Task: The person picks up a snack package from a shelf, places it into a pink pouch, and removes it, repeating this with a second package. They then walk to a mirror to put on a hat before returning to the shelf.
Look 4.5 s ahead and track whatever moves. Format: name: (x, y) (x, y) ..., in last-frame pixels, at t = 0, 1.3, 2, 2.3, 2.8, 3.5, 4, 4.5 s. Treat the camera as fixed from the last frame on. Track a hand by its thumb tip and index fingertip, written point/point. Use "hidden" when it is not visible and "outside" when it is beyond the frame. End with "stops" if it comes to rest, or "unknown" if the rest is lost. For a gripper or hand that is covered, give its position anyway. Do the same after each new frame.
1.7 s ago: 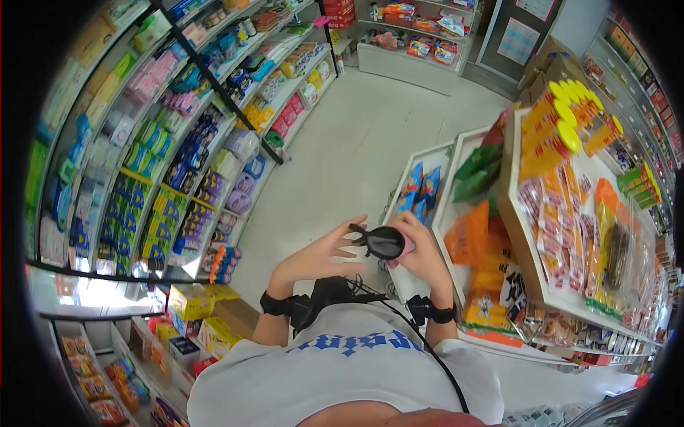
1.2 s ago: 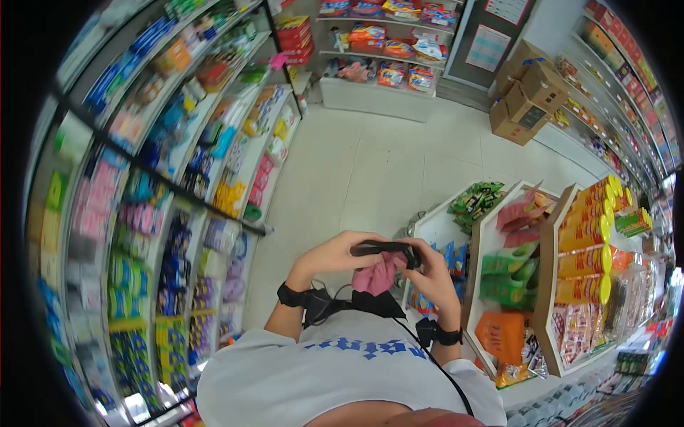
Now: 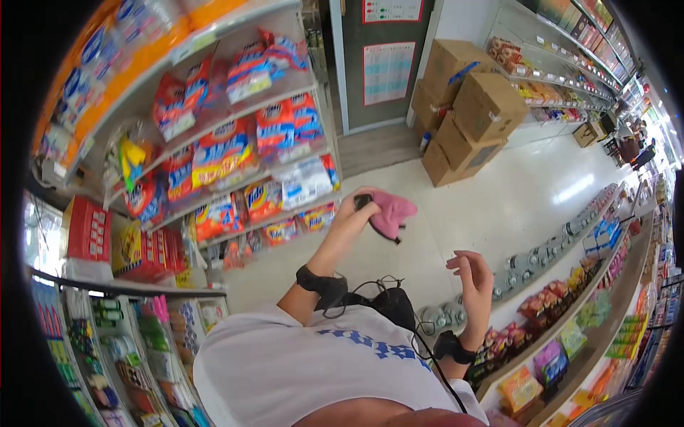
pink cloth with black trim: (389, 212) (356, 36) (364, 18) (382, 16) (403, 18) outside outside outside
grey door with posters: (387, 53) (387, 53) (353, 3) outside outside outside stops
left hand: (376, 206)/(382, 194) (352, 33)/(350, 34) (361, 16)/(356, 17) (380, 14)/(374, 16) (401, 16)/(395, 18) outside outside outside
right hand: (464, 259)/(458, 254) (360, 1)/(358, 1) (342, 1)/(340, 3) outside/(340, 1) outside/(338, 1) outside outside outside

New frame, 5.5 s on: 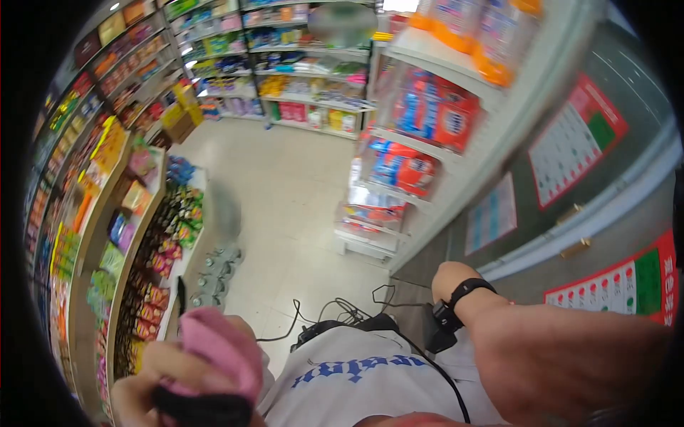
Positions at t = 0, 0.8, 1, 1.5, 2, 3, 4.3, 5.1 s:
pink cloth with black trim: (214, 363) (242, 102) (236, 82) (203, 63) (182, 63) (113, 107) (59, 195) (56, 215)
left hand: (234, 413)/(165, 414) (247, 91)/(245, 90) (238, 74)/(237, 76) (200, 64)/(200, 63) (181, 63)/(180, 64) (111, 109)/(109, 109) (57, 192)/(57, 196) (57, 212)/(57, 214)
right hand: (566, 401)/(625, 363) (249, 102)/(247, 88) (240, 84)/(238, 76) (209, 60)/(205, 57) (188, 61)/(184, 60) (113, 106)/(112, 107) (58, 196)/(54, 204) (53, 218)/(52, 222)

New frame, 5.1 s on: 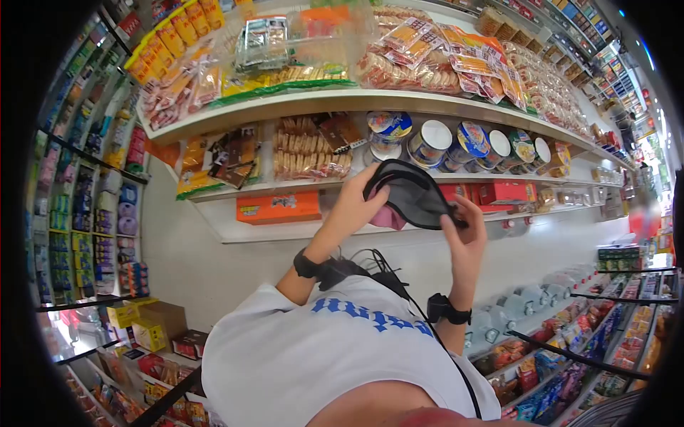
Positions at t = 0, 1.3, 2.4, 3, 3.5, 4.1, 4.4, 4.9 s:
pink cloth with black trim: (408, 196) (412, 118) (390, 57) (389, 43) (373, 26) (348, 35) (340, 32) (375, 64)
black and orange dried tofu packet: (264, 45) (264, 45) (338, 34) (313, 48) (344, 73) (337, 56) (315, 36) (337, 53)
left hand: (393, 192)/(392, 173) (301, 44)/(304, 44) (320, 34)/(321, 23) (312, 39)/(310, 30) (338, 51)/(348, 45) (318, 40)/(340, 42) (289, 27)/(324, 20) (316, 33)/(323, 39)
right hand: (440, 223)/(454, 197) (421, 123)/(411, 120) (386, 67)/(385, 65) (375, 54)/(375, 49) (357, 45)/(371, 17) (332, 68)/(336, 37) (328, 64)/(335, 33) (349, 70)/(358, 57)

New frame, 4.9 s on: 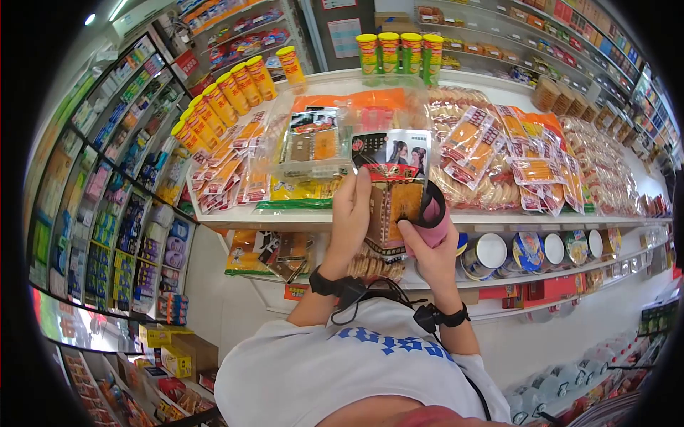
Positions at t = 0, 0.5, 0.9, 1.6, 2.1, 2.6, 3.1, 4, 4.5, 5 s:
pink cloth with black trim: (432, 217) (444, 187) (447, 200) (434, 233) (388, 263) (392, 257) (399, 258) (416, 233) (443, 249) (439, 237)
black and orange dried tofu packet: (391, 190) (422, 200) (423, 229) (404, 195) (372, 215) (376, 222) (313, 266) (288, 254) stops
black and orange dried tofu packet: (314, 137) (314, 137) (314, 137) (314, 137) (314, 137) (314, 137) (314, 137) (314, 137) (316, 131) (291, 120)
left hand: (366, 173)/(374, 174) (399, 206)/(418, 193) (419, 207)/(430, 210) (382, 188)/(373, 163) (371, 222)/(380, 203) (351, 219)/(359, 204) (308, 275)/(309, 264) (298, 198)/(304, 200) (313, 150)/(300, 132) (300, 135)/(285, 119)
right hand: (403, 226)/(414, 203) (412, 223)/(432, 174) (431, 211)/(442, 183) (414, 231)/(421, 211) (374, 275)/(379, 252) (373, 263)/(374, 251) (390, 257)/(388, 249) (412, 254)/(416, 237) (440, 260)/(441, 242) (443, 246)/(438, 235)

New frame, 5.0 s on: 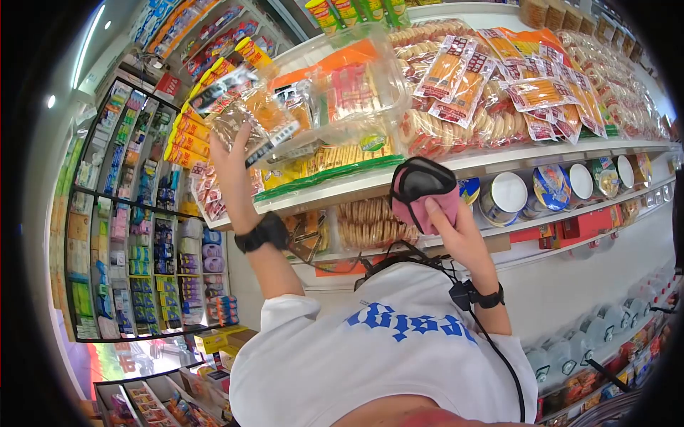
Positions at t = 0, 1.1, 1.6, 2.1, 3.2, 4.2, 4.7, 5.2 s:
pink cloth with black trim: (424, 194) (367, 138) (368, 146) (401, 179) (385, 167) (404, 158) (406, 172) (386, 188)
black and orange dried tofu packet: (246, 113) (369, 187) (365, 183) (337, 153) (372, 187) (393, 199) (339, 154) (353, 125)
left hand: (249, 127)/(236, 117) (351, 182)/(372, 163) (329, 153)/(358, 147) (284, 150)/(321, 130) (327, 184)/(380, 144) (377, 177)/(401, 165) (291, 173)/(330, 147) (365, 185)/(367, 154)
right hand: (430, 204)/(424, 191) (354, 185)/(353, 133) (359, 201)/(359, 151) (383, 193)/(382, 160) (365, 217)/(372, 154) (385, 180)/(395, 127) (385, 192)/(389, 158) (398, 210)/(390, 181)

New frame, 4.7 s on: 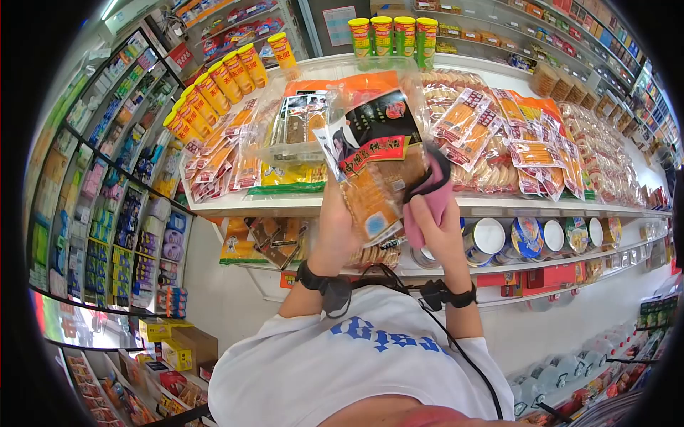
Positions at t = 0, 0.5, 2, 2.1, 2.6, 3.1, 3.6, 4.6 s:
pink cloth with black trim: (427, 194) (410, 204) (404, 235) (408, 237) (408, 226) (443, 230) (435, 208) (448, 245)
black and orange dried tofu packet: (372, 165) (398, 142) (263, 232) (267, 236) (265, 235) (265, 235) (265, 235) hidden
left hand: (326, 169)/(369, 156) (404, 195)/(401, 171) (257, 239)/(257, 245) (259, 242)/(258, 249) (205, 359)/(297, 343) (252, 400)/(300, 365) (291, 395)/(335, 346) (293, 92)/(303, 79)
right hand: (407, 208)/(414, 180) (414, 226)/(417, 198) (398, 229)/(402, 216) (403, 230)/(407, 218) (400, 237)/(404, 224) (434, 234)/(439, 224) (432, 230)/(438, 216) (444, 238)/(450, 225)

